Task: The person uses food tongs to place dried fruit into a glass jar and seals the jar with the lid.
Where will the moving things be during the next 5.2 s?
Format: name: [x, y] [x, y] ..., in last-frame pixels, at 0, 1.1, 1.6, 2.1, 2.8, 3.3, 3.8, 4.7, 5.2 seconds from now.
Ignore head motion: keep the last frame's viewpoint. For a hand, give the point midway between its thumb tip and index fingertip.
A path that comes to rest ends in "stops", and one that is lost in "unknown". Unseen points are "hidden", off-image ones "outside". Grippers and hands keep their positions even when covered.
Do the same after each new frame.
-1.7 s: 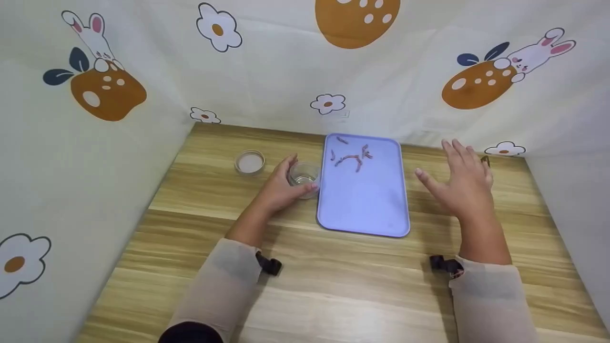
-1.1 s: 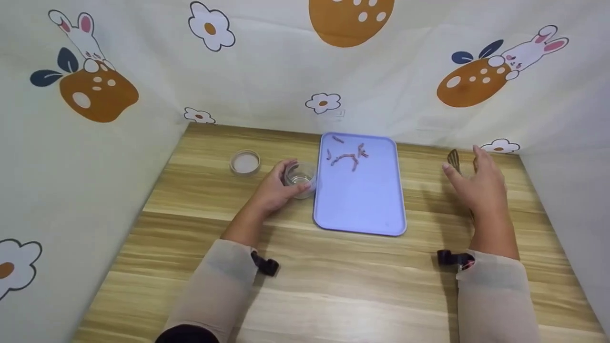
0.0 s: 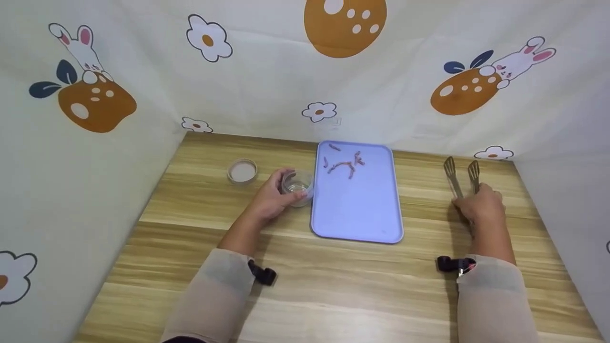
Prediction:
metal food tongs: [459, 193] [421, 167] [391, 158] [376, 159] [369, 161] [370, 159] [370, 162] [368, 158] [367, 157]
right hand: [466, 194] [422, 179] [394, 165] [379, 170] [378, 176] [379, 173] [378, 177] [380, 173] [379, 171]

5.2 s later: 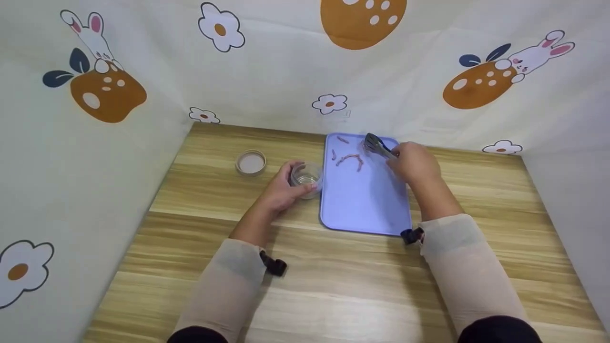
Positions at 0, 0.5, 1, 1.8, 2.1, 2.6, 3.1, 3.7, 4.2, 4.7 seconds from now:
metal food tongs: [387, 152] [385, 151] [386, 152] [385, 153] [386, 152] [386, 152] [383, 149] [373, 152] [352, 162] [337, 176]
reddish dried fruit strip: hidden hidden hidden hidden [372, 149] [371, 147] [367, 139] [354, 141] [331, 150] [313, 164]
right hand: [388, 164] [386, 163] [386, 165] [387, 165] [390, 165] [390, 163] [386, 161] [374, 164] [353, 171] [337, 185]

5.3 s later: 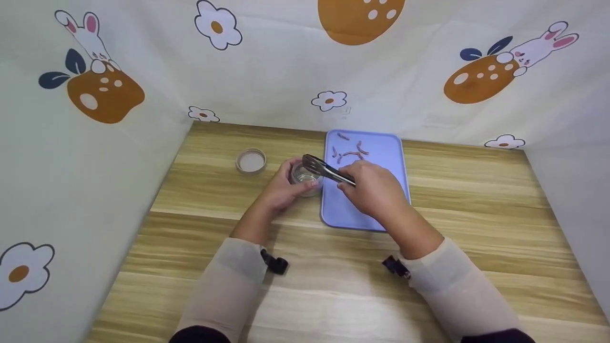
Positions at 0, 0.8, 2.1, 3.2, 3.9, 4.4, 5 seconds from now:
metal food tongs: [335, 174] [333, 172] [374, 150] [380, 150] [382, 150] [382, 150] [377, 149]
reddish dried fruit strip: [310, 164] [305, 177] [305, 177] hidden hidden hidden hidden
right hand: [335, 183] [337, 173] [378, 157] [384, 163] [387, 161] [384, 161] [378, 160]

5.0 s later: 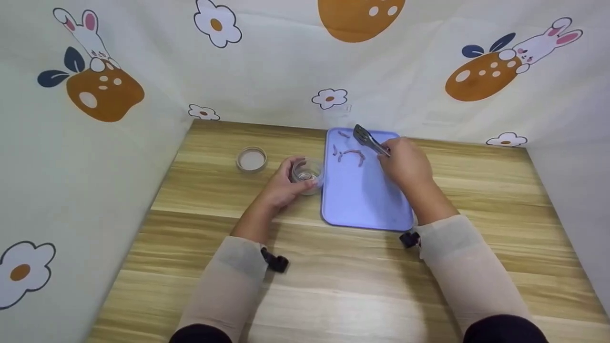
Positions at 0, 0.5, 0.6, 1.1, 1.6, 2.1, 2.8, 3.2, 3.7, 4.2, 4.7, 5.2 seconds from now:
metal food tongs: [377, 147] [363, 152] [359, 154] [340, 167] [334, 171] [333, 170] [350, 158] [362, 148] [361, 144] stops
reddish dried fruit strip: [360, 135] [343, 139] [338, 140] [313, 155] [308, 160] hidden hidden hidden hidden hidden hidden hidden
right hand: [378, 158] [363, 162] [359, 164] [339, 175] [332, 179] [335, 174] [351, 161] [363, 156] stops

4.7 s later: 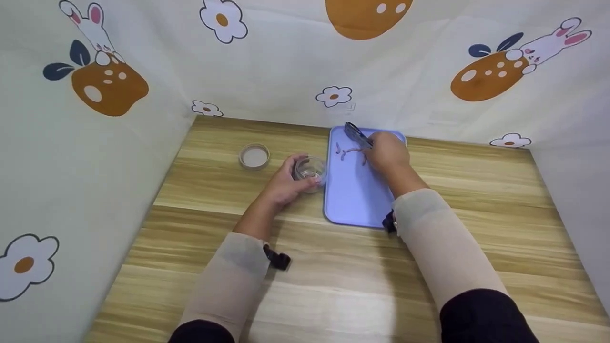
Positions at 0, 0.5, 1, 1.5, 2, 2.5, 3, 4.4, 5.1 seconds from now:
metal food tongs: [363, 139] [366, 140] [364, 143] [355, 152] [344, 167] [340, 171] [340, 171] [367, 165] [384, 167]
reddish dried fruit strip: [350, 132] [351, 132] [347, 131] [333, 138] [320, 153] [314, 158] hidden hidden hidden
right hand: [364, 153] [366, 154] [363, 154] [352, 160] [341, 175] [338, 181] [338, 180] [370, 168] [387, 173]

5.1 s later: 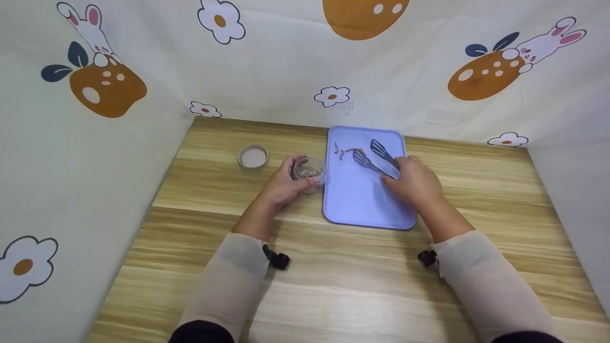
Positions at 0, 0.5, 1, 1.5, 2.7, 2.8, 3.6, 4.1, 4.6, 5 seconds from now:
metal food tongs: [382, 167] [388, 166] [395, 165] [395, 161] [368, 156] [363, 158] [339, 168] [335, 174] [337, 173] [349, 162]
reddish dried fruit strip: hidden [368, 159] [376, 155] [378, 151] [345, 143] [339, 145] [314, 158] hidden hidden hidden
right hand: [385, 173] [389, 178] [395, 178] [396, 174] [367, 168] [363, 169] [339, 178] [338, 177] [341, 172] [353, 166]

